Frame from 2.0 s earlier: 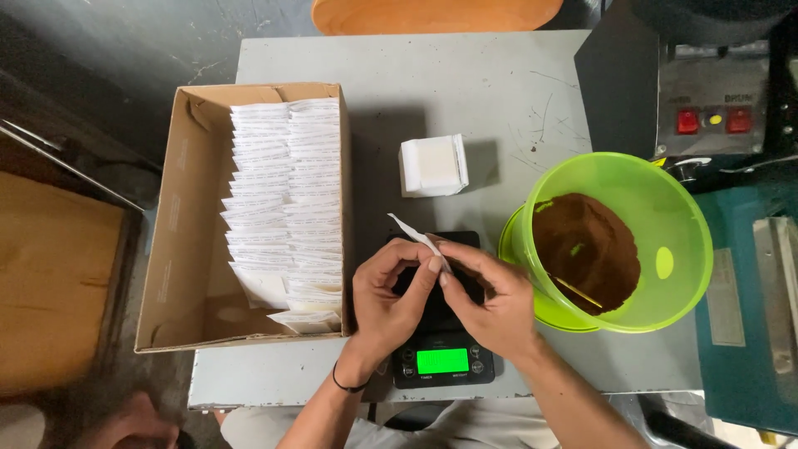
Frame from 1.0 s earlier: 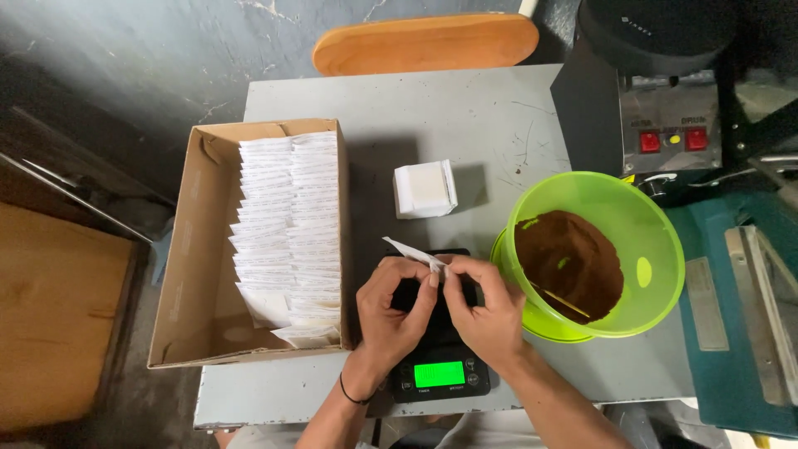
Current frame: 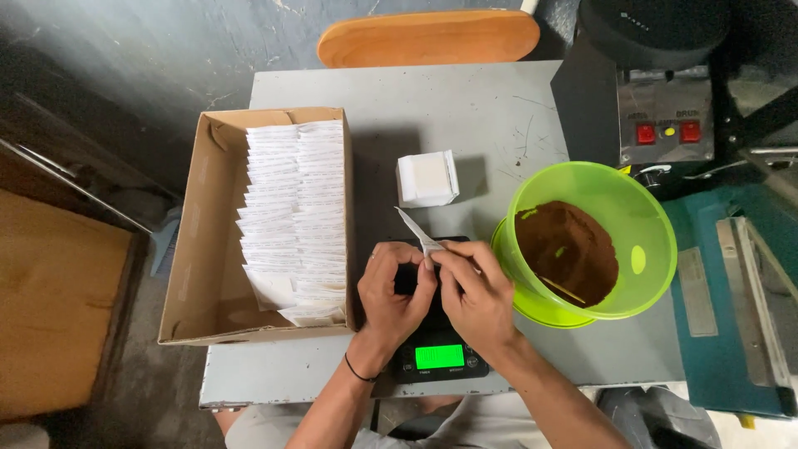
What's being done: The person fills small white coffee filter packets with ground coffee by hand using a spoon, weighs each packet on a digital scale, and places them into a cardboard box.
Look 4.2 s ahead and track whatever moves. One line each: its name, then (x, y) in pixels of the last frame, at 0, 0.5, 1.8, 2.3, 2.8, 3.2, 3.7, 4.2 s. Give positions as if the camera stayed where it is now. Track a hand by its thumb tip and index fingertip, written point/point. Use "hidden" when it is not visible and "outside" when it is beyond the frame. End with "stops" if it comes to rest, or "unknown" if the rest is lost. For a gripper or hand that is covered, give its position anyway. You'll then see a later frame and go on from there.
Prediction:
white coffee filter packet: (421, 236) (425, 237) (472, 282) (479, 273) (493, 264) (504, 254) (520, 248) (525, 232)
small gold spoon: (560, 289) (560, 289) (560, 289) (548, 281) (537, 273) (533, 273) (529, 275) (557, 235)
left hand: (426, 257)/(423, 263) (431, 263)/(423, 271) (472, 285)/(480, 255) (498, 286)/(487, 248) (509, 279)/(497, 242) (515, 272)/(502, 233) (525, 264)/(519, 226) (541, 251)/(521, 215)
right hand: (449, 251)/(432, 256) (442, 258)/(435, 260) (457, 315)/(470, 292) (510, 298)/(501, 253) (575, 275)/(607, 298) (574, 289)/(579, 295) (575, 280)/(575, 289) (571, 228)/(570, 227)

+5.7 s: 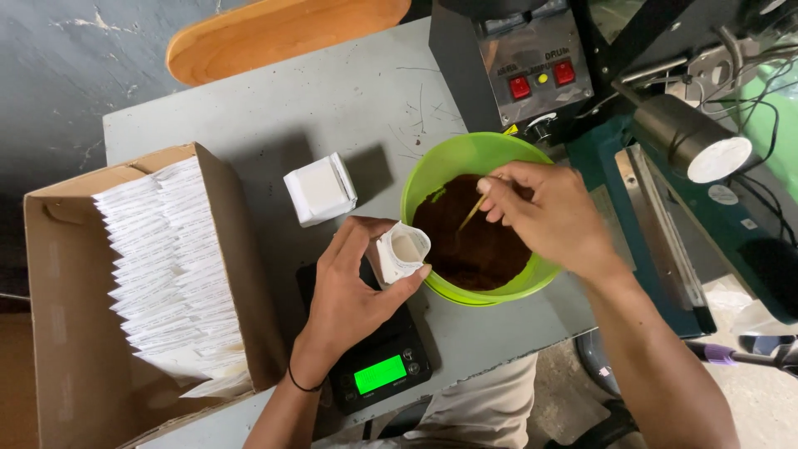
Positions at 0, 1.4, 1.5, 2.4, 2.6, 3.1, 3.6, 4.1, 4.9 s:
white coffee filter packet: (401, 252) (426, 261) (436, 266) (414, 239) (410, 240) (406, 243) (401, 243) (404, 236) (400, 246)
small gold spoon: (474, 210) (485, 179) (485, 180) (446, 214) (429, 234) (477, 178) (458, 219) (497, 181) (421, 244)
left hand: (423, 268)/(396, 233) (442, 275)/(422, 237) (453, 282)/(439, 241) (434, 257)/(404, 217) (435, 254)/(407, 219) (430, 255)/(403, 221) (425, 261)/(396, 218) (428, 253)/(399, 214) (426, 258)/(397, 228)
right hand: (486, 185)/(482, 200) (518, 142)/(506, 154) (515, 143)/(505, 155) (470, 191)/(464, 193) (476, 238)/(450, 234) (513, 152)/(506, 150) (462, 206)/(452, 213) (529, 143)/(516, 152) (465, 259)/(444, 250)

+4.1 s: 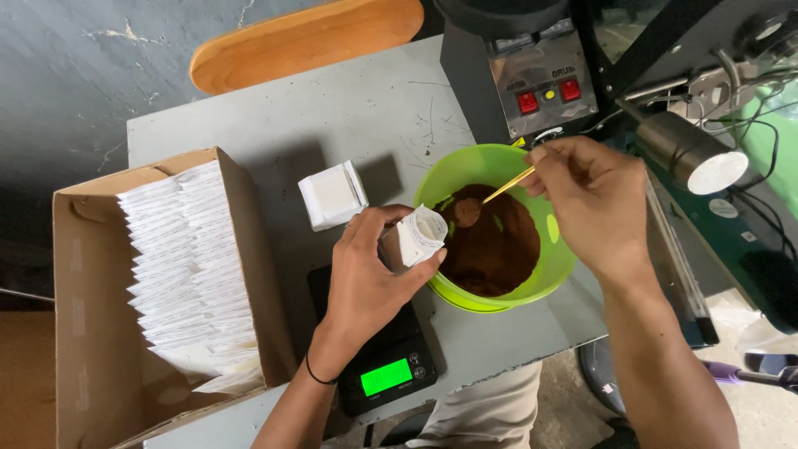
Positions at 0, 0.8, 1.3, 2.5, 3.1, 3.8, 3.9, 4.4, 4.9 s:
white coffee filter packet: (416, 237) (413, 246) (389, 241) (399, 250) (365, 297) (361, 314) (361, 314) (361, 314) (376, 304)
small gold spoon: (505, 188) (433, 244) (486, 202) (432, 240) (463, 253) (460, 254) (461, 254) (460, 253) (469, 227)
left hand: (439, 254)/(412, 216) (437, 259)/(410, 230) (419, 257)/(393, 225) (426, 264)/(398, 235) (380, 315)/(360, 283) (339, 332)/(331, 295) (329, 340)/(328, 301) (376, 338)/(342, 280) (364, 324)/(363, 274)
right hand: (537, 152)/(525, 161) (476, 257)/(457, 249) (512, 178)/(507, 178) (471, 257)/(458, 249) (470, 241)/(461, 237) (467, 244)/(462, 237) (466, 245)/(463, 238) (464, 249)/(454, 242) (498, 232)/(484, 223)

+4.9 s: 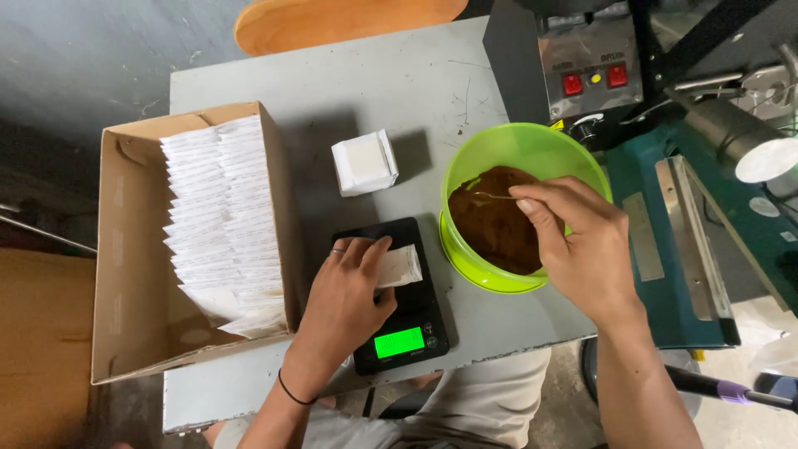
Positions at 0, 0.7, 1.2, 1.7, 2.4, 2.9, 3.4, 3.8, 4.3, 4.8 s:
white coffee filter packet: (397, 267) (403, 232) (440, 238) (440, 236) (392, 249) stops
small gold spoon: (499, 196) (517, 193) (478, 234) (473, 224) (494, 189) (481, 215) stops
left hand: (381, 287)/(385, 239) (423, 249)/(415, 223) (438, 252)/(435, 216) (445, 248)/(433, 214) (395, 266)/(379, 234) (406, 278)/(374, 227) (354, 280)/(351, 248) (365, 280)/(353, 246) (409, 281)/(376, 220) (410, 282)/(379, 222)
right hand: (528, 202)/(514, 193) (553, 191)/(540, 186) (516, 257)/(507, 241) (511, 210)/(492, 217) (514, 186)/(506, 187) (499, 201)/(493, 204) (498, 207)/(492, 203) stops

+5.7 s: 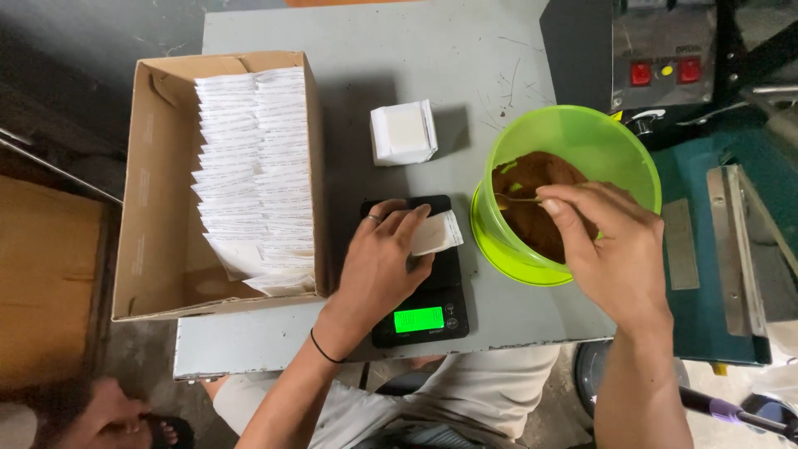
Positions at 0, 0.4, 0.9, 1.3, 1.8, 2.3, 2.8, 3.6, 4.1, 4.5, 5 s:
white coffee filter packet: (433, 234) (436, 216) (456, 224) (455, 227) (449, 223) (419, 226) (420, 231) (417, 234) stops
small gold spoon: (524, 200) (556, 182) (491, 225) (470, 222) (508, 210) (547, 172) (514, 207) (516, 213) (538, 229) (553, 255) (553, 255)
left hand: (425, 254)/(425, 207) (439, 231)/(427, 198) (458, 234)/(447, 202) (459, 233)/(446, 203) (447, 240)/(436, 198) (414, 246)/(409, 209) (426, 253)/(410, 208) (394, 260)/(382, 218) (409, 256)/(401, 222) (399, 257)/(395, 228) (397, 260)/(392, 227)
right hand: (552, 202)/(542, 193) (604, 193)/(594, 183) (524, 254)/(512, 246) (490, 235)/(485, 236) (564, 199)/(549, 196) (567, 187)/(560, 177) (533, 204)/(527, 194) (529, 203)/(522, 203) (543, 227)/(539, 223) (575, 232)/(569, 234) (429, 245)/(437, 249)

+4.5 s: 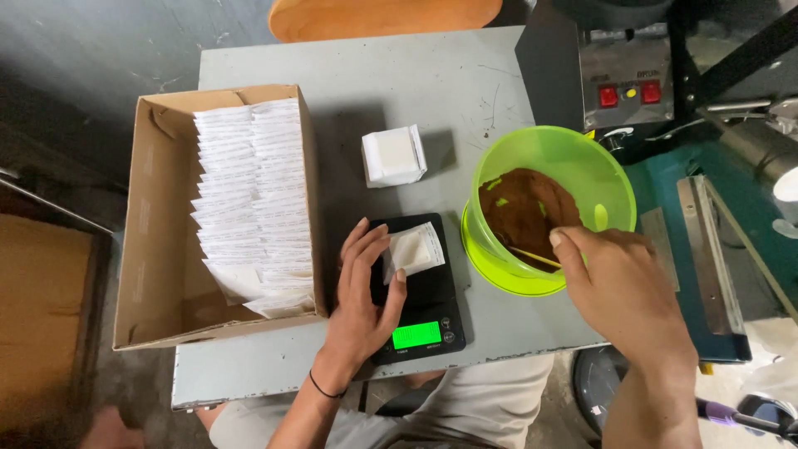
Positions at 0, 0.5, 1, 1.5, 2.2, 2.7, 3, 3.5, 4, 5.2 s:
white coffee filter packet: (414, 251) (409, 250) (411, 249) (403, 241) (398, 246) (402, 248) (403, 260) (350, 296) (197, 268) (240, 279)
left hand: (397, 273)/(392, 245) (395, 275)/(389, 244) (390, 278)/(388, 252) (391, 282)/(375, 238) (400, 272)/(393, 252) (426, 282)/(413, 241) (406, 267)/(409, 263) (347, 295)/(356, 290) (157, 258)/(157, 266) (217, 298)/(202, 295)
right hand: (561, 242)/(556, 244) (425, 260)/(433, 263) (436, 263)/(449, 241) (408, 256)/(417, 257) (406, 225)/(418, 207) (411, 227)/(420, 209) (431, 199)/(434, 201) (406, 224)/(372, 233) (233, 271)/(236, 261) (268, 289)/(268, 280)

